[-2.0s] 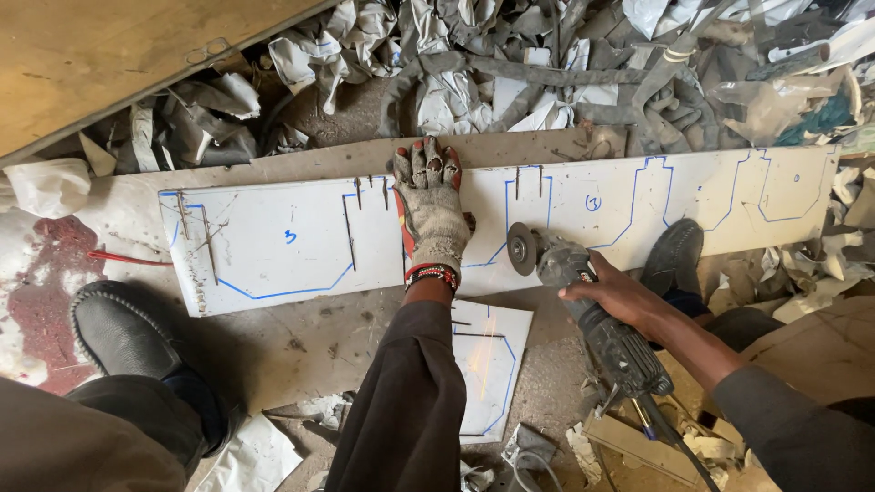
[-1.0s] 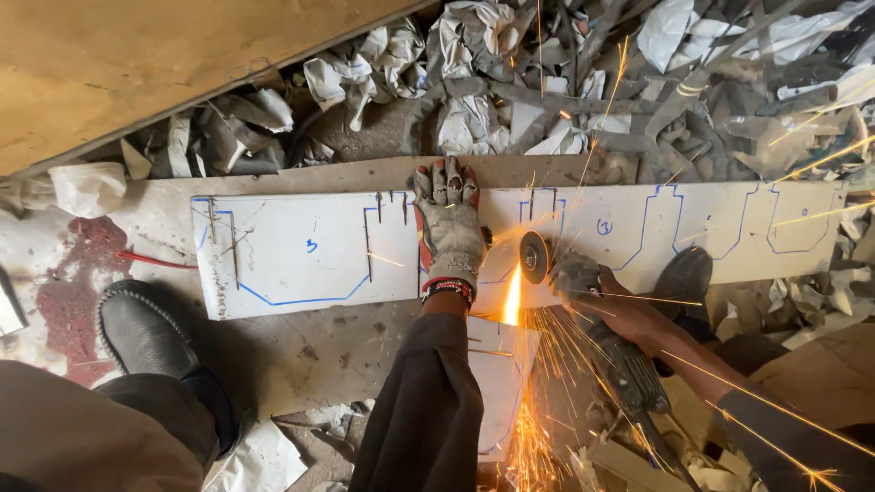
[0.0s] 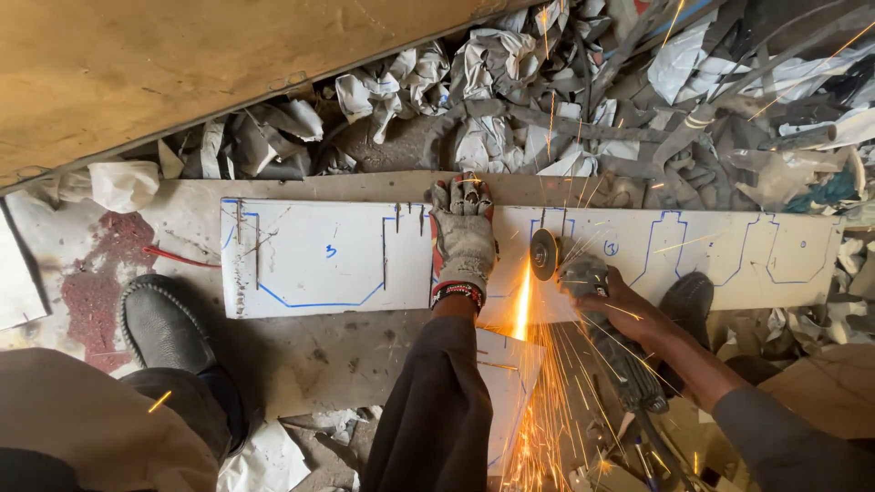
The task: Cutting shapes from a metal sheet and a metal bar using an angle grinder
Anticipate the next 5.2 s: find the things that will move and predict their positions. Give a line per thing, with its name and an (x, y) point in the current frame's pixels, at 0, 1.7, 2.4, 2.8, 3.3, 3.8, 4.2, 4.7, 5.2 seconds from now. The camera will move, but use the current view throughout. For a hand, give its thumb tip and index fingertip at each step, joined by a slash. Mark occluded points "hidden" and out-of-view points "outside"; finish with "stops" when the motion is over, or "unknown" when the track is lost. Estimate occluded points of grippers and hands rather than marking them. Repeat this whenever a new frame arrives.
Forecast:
angle grinder: (607, 325) (602, 349) (600, 330) (604, 322) (599, 322) (597, 317) (600, 314) (607, 322) (653, 343)
left hand: (455, 227)/(450, 198) (484, 228)/(481, 194) (485, 229)/(480, 194) (478, 228)/(478, 197) (441, 229)/(444, 203) (484, 232)/(484, 200) (427, 210)/(438, 185) (419, 218)/(423, 179) (498, 244)/(478, 197)
right hand: (570, 298)/(599, 274) (567, 318)/(607, 287) (555, 314)/(598, 275) (567, 298)/(592, 273) (566, 298)/(596, 268) (569, 293)/(604, 263) (574, 286)/(608, 258) (573, 297)/(603, 266) (641, 318)/(659, 291)

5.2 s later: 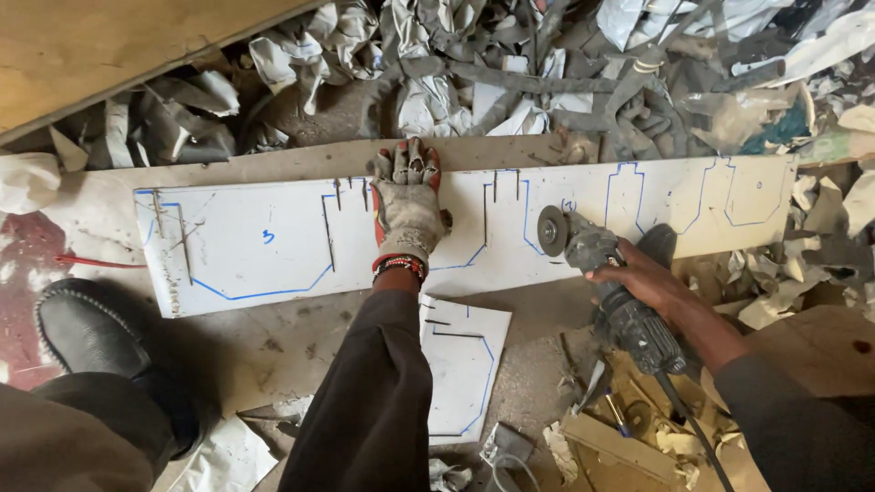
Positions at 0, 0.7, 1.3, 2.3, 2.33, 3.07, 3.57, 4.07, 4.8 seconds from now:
angle grinder: (617, 294) (609, 274) (607, 304) (602, 303) (601, 302) (601, 287) (603, 277) (601, 269) (603, 263)
left hand: (455, 209)/(430, 161) (447, 214)/(427, 156) (446, 210)/(429, 155) (448, 208)/(431, 152) (448, 210)/(430, 153) (450, 208)/(431, 172) (440, 209)/(416, 172) (383, 185)/(388, 152) (377, 179)/(394, 152)
right hand: (603, 269)/(621, 241) (599, 252)/(607, 224) (579, 283)/(604, 250) (579, 281)/(591, 255) (582, 280)/(596, 255) (569, 263)/(573, 243) (547, 255)/(573, 229) (566, 238)/(586, 226) (568, 246)/(585, 221)

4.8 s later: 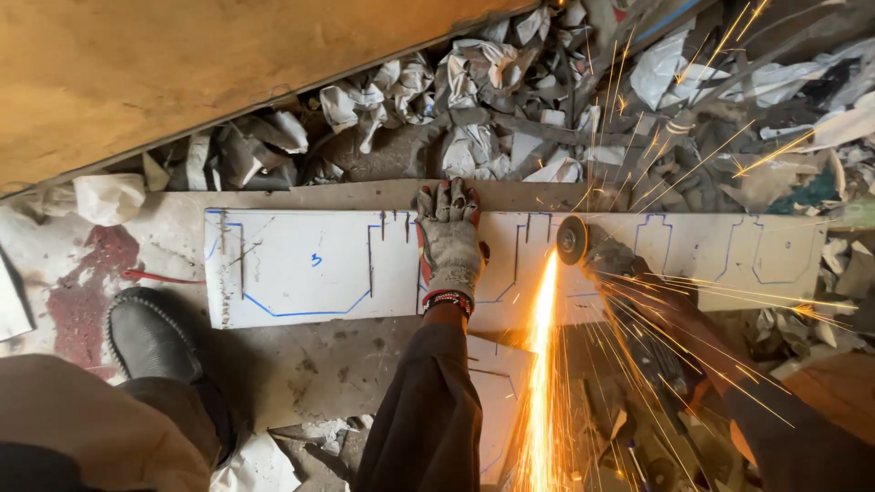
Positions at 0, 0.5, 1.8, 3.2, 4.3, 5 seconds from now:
angle grinder: (632, 314) (630, 347) (617, 317) (626, 344) (629, 356) (668, 386)
long white metal sheet with blue outlines: (514, 268) (515, 274) hidden (517, 272) (522, 273) (541, 282)
left hand: (418, 218)/(434, 194) (486, 247)/(469, 200) unknown
right hand: (598, 296)/(614, 271) (585, 311)/(598, 293) (592, 290)/(628, 269) (602, 319)/(616, 300) (608, 340)/(626, 311) (649, 357)/(662, 329)

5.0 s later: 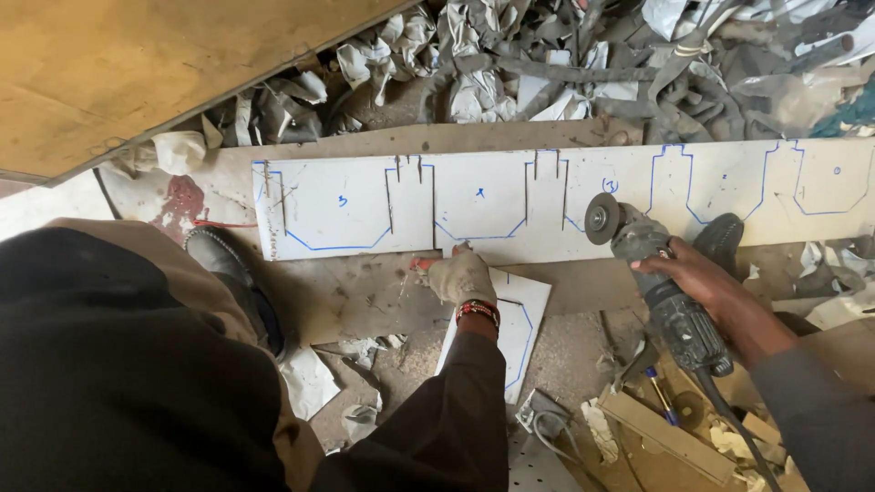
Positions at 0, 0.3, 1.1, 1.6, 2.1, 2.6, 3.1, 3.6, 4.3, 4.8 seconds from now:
angle grinder: (662, 290) (665, 287) (654, 280) (646, 276) (646, 268) (642, 270) (640, 269) (632, 266) (641, 281) (634, 279)
left hand: (460, 237)/(441, 241) (436, 240)/(427, 259) (427, 230)/(382, 225) (407, 215)/(395, 229) (455, 254)/(454, 228) (450, 265)/(456, 234) (453, 268)/(459, 235) (454, 258)/(447, 245) (449, 227)/(443, 246) (464, 239)/(452, 244)
right hand: (636, 259)/(661, 241) (645, 260)/(672, 240) (635, 254)/(662, 228) (638, 250)/(655, 227) (626, 243)/(653, 218) (618, 244)/(648, 223) (600, 236)/(627, 226) (596, 244)/(623, 226) (610, 256)/(638, 236) (589, 255)/(626, 236)

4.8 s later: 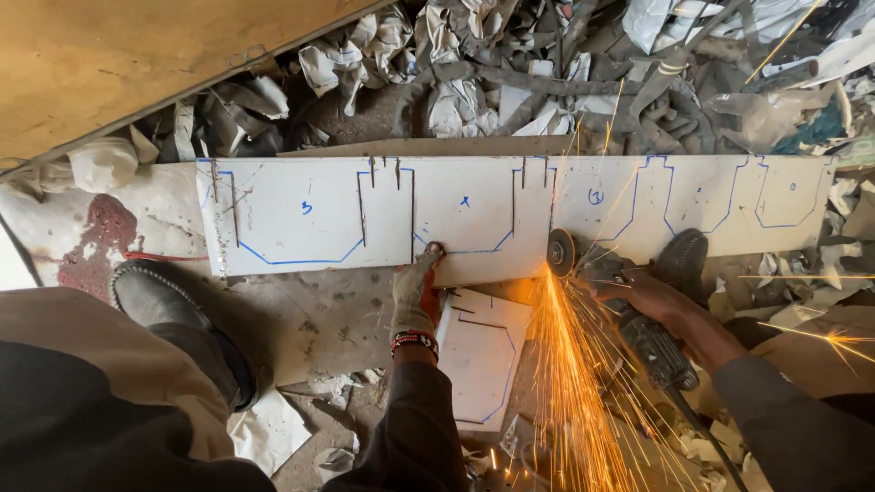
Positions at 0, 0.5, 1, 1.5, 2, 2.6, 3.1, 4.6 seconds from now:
angle grinder: (626, 312) (625, 317) (628, 321) (629, 326) (629, 327) (668, 311) (792, 343) outside
long white metal sheet with blue outlines: (520, 215) (520, 215) (522, 216) (521, 217) (522, 216) (523, 204) (410, 234) (468, 272)
left hand: (445, 260)/(429, 262) (439, 285)/(430, 257) (439, 281)/(432, 258) (441, 255)/(429, 263) (438, 260)/(425, 264) (439, 235)/(426, 242) (271, 268)/(265, 265) (507, 268)/(498, 265)
right hand: (583, 288)/(614, 262) (584, 290)/(600, 271) (581, 289)/(600, 286) (583, 301)/(594, 283) (597, 297)/(607, 302) (634, 297)/(651, 267) (763, 309)/(741, 271) outside

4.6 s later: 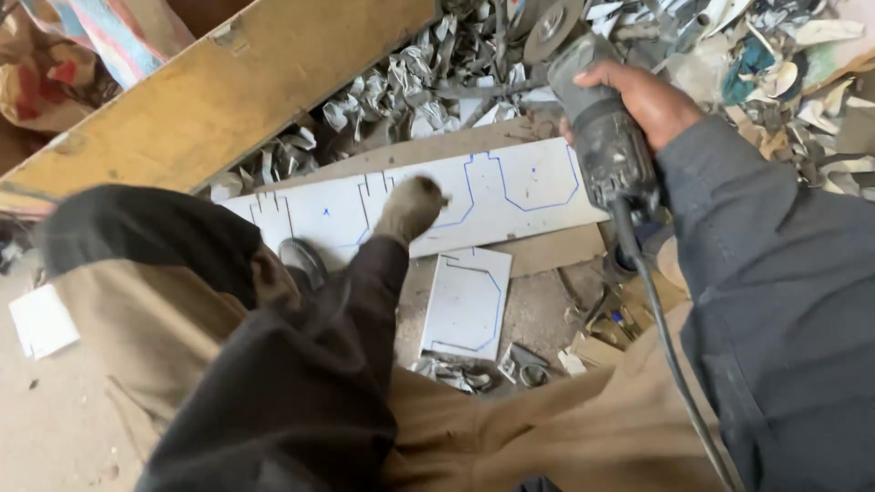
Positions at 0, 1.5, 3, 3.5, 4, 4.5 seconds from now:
angle grinder: (602, 120) (519, 184) (586, 162) (588, 208) stops
long white metal sheet with blue outlines: (417, 205) (402, 212) (462, 139) (494, 170) (487, 172) (496, 176)
left hand: (440, 197)/(440, 200) (445, 231)/(435, 235) (446, 146)/(448, 134) (459, 174)/(457, 173) (453, 169)/(457, 165) (461, 182)/(460, 174)
right hand: (572, 81)/(562, 105) (483, 158)/(492, 160) (564, 131)/(561, 135) (556, 181)/(594, 149) stops

